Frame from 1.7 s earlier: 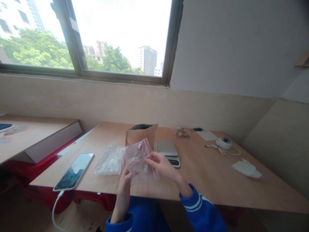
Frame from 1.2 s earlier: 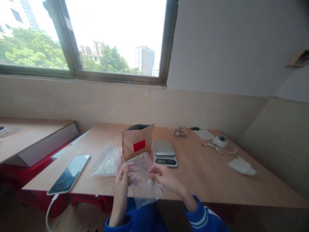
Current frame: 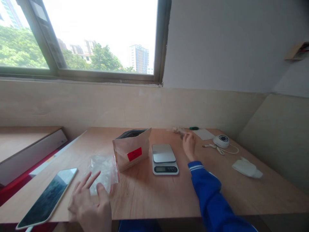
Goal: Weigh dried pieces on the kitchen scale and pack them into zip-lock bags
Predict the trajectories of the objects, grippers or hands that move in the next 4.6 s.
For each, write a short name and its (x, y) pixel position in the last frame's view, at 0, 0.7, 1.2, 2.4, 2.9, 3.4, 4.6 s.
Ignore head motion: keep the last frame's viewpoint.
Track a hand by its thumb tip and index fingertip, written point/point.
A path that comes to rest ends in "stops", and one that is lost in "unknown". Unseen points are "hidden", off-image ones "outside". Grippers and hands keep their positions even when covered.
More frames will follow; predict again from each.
clear zip-lock bag with red seal: (181, 133) (182, 209) (156, 192) (174, 188) (148, 188) (144, 189) (130, 180)
bunch of dark dried pieces: hidden (179, 198) hidden (170, 183) (151, 190) (147, 187) (148, 163)
left hand: (101, 181)/(101, 172) (172, 196)/(169, 204) (160, 178)/(154, 189) (154, 192)/(156, 191) (148, 187)/(150, 177) (143, 185)/(145, 177) (138, 187)/(133, 169)
right hand: (186, 136)/(185, 136) (188, 172)/(189, 169) (159, 188)/(158, 188) (189, 174)/(183, 170) (165, 173)/(162, 170) (147, 174)/(144, 174) (148, 169)/(145, 157)

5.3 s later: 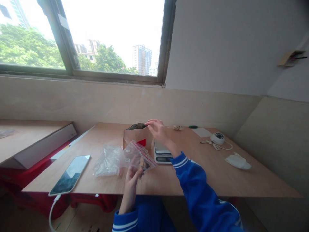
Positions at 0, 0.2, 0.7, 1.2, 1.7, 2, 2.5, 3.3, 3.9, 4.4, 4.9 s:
clear zip-lock bag with red seal: (139, 157) (139, 157) (136, 157) (137, 157) (135, 155) (135, 157) (141, 163) (122, 166) (110, 158) stops
clear zip-lock bag with red seal: (177, 128) (177, 128) (177, 128) (177, 128) (177, 128) (177, 128) (177, 128) (177, 128) (177, 128) (179, 126) (169, 165)
bunch of brown dried slices: (143, 164) (143, 163) (145, 159) (147, 158) (144, 121) (138, 129) hidden hidden hidden hidden hidden
left hand: (141, 167)/(136, 155) (143, 167)/(137, 155) (145, 167)/(141, 156) (143, 167)/(140, 158) (139, 165)/(136, 156) (136, 166)/(128, 154) (135, 163)/(137, 155) (122, 166)/(117, 163) (120, 156)/(117, 152) (135, 161)/(136, 160) (162, 165)/(163, 167)
right hand: (149, 126)/(145, 127) (148, 139)/(144, 141) (142, 158)/(144, 157) (144, 158)/(145, 158) (146, 122)/(147, 119) (147, 126)/(144, 124) (150, 161)/(150, 162) (167, 158)/(164, 159) unknown

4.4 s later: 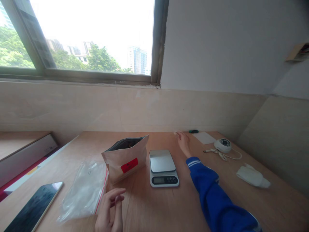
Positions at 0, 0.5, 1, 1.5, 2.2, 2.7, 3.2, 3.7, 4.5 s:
clear zip-lock bag with red seal: (179, 134) (171, 221) outside (136, 226) outside outside (140, 229) (141, 226) (129, 221)
bunch of tan and dark dried pieces: hidden (169, 219) (158, 226) hidden hidden hidden (147, 211) (154, 213) (139, 221)
left hand: (119, 198)/(122, 192) (159, 208)/(160, 206) (154, 214)/(147, 224) (149, 207)/(146, 215) (149, 212)/(145, 224) (147, 214)/(143, 230) (145, 222)/outside (131, 222)/(133, 191) (130, 209)/(131, 187)
right hand: (179, 136)/(176, 133) (175, 186)/(176, 177) (159, 203)/(159, 200) (148, 215)/(146, 222) (150, 215)/(144, 228) (151, 212)/(149, 221) (160, 192)/(156, 191) (165, 173)/(159, 173) (136, 209)/(133, 196)

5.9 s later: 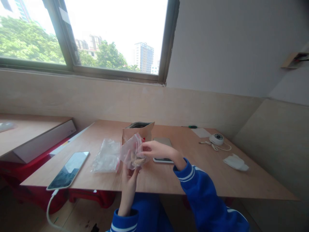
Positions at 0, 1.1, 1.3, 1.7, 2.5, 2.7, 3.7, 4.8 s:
clear zip-lock bag with red seal: (134, 153) (132, 153) (132, 152) (131, 152) (129, 150) (125, 151) (126, 151) (108, 152)
bunch of tan and dark dried pieces: (139, 159) (142, 124) (142, 127) (140, 128) hidden hidden hidden hidden
pale round dried piece: hidden (137, 158) (137, 158) (136, 157) (141, 139) (142, 122) hidden hidden
left hand: (139, 163)/(129, 151) (134, 164)/(131, 156) (134, 163)/(131, 157) (133, 164)/(129, 155) (129, 162)/(126, 154) (124, 162)/(122, 156) (125, 163)/(122, 154) (104, 147)/(96, 147)
right hand: (139, 155)/(139, 157) (143, 123)/(139, 123) (144, 127)/(144, 129) (147, 128)/(143, 127) (141, 145)/(140, 139) (141, 127)/(141, 123) (133, 141)/(132, 135) (166, 171)/(162, 172)

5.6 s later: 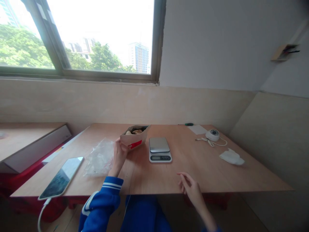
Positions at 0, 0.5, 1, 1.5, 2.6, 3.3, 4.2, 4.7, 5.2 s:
left hand: (128, 146)/(122, 139) (123, 144)/(126, 139) (121, 143)/(122, 143) (113, 146)/(112, 142) (131, 160)/(131, 165) (130, 161)/(130, 166) (130, 162)/(130, 167) (133, 155)/(128, 158) (126, 154)/(124, 156)
right hand: (181, 175)/(177, 175) (182, 175)/(177, 175) (182, 175)/(177, 176) (180, 172)/(176, 174) (169, 160)/(165, 157) (166, 161)/(163, 157) (175, 159)/(171, 159) stops

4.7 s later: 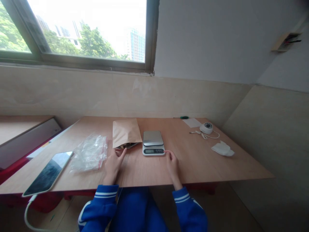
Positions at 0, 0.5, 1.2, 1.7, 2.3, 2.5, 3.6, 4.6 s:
pale round dried piece with dark slice: hidden hidden hidden (116, 148) (150, 137) (153, 136) stops
bunch of tan dried slices: hidden hidden hidden hidden hidden hidden (122, 146) (148, 140)
left hand: (125, 149)/(120, 152) (118, 148)/(116, 150) (116, 148)/(116, 148) (116, 149)/(115, 152) (145, 140)/(144, 142) (148, 138)/(147, 138) (128, 145)/(127, 146) (150, 144)/(148, 146)

